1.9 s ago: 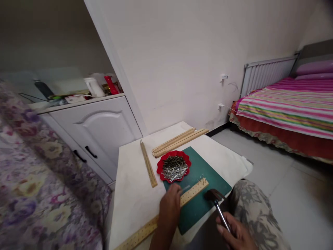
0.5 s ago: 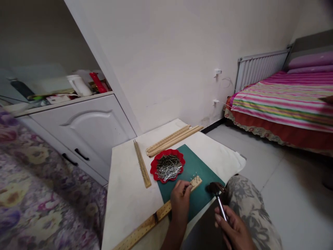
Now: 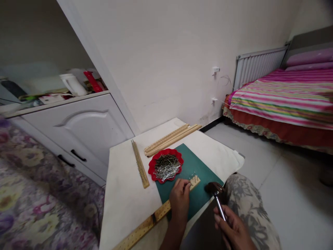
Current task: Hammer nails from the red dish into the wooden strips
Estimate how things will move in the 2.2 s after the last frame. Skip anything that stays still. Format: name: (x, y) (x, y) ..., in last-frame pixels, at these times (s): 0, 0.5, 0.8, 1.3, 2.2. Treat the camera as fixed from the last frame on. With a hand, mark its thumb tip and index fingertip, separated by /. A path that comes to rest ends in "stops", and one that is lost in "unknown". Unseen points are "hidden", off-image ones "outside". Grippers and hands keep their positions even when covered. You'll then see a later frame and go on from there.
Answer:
claw hammer: (218, 203) (215, 199) (205, 194) (201, 193) (204, 193)
right hand: (215, 214)/(215, 214) (215, 209)/(213, 211) (207, 202)/(204, 207) (203, 201)/(204, 211) (205, 203)/(203, 208)

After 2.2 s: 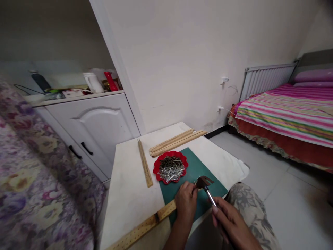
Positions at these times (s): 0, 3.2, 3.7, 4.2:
claw hammer: (210, 196) hidden hidden (220, 202)
left hand: (194, 189)/(197, 191) (194, 186)/(197, 190) (200, 182)/(201, 185) (199, 183)/(201, 186)

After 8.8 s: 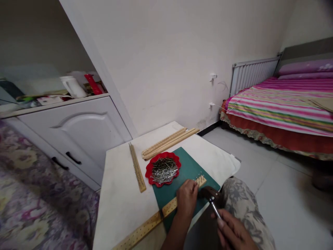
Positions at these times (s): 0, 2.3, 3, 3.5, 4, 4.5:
steel nail: hidden hidden (197, 211) (193, 203) (190, 197) (189, 183)
left hand: (195, 185)/(197, 190) (164, 177)/(166, 179) (194, 206)/(189, 208) (213, 237)/(219, 242) (192, 199)/(193, 202) (190, 182)/(192, 185)

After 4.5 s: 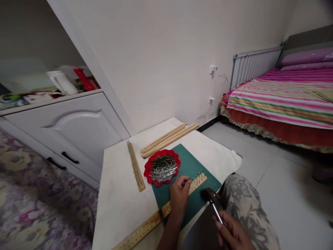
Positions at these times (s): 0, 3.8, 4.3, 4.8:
left hand: (190, 181)/(192, 183) (162, 175)/(164, 176) (188, 194)/(190, 196) (191, 188)/(192, 191)

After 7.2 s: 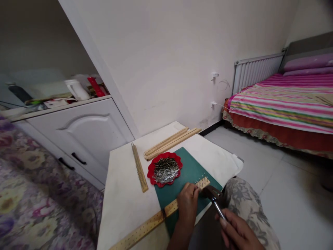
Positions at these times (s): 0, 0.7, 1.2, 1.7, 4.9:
claw hammer: hidden (207, 198) (211, 199) (216, 201) hidden
left hand: (196, 189)/(199, 193) (194, 190)/(197, 195) (191, 191)/(195, 189) (192, 186)/(196, 189) (163, 176)/(164, 176)

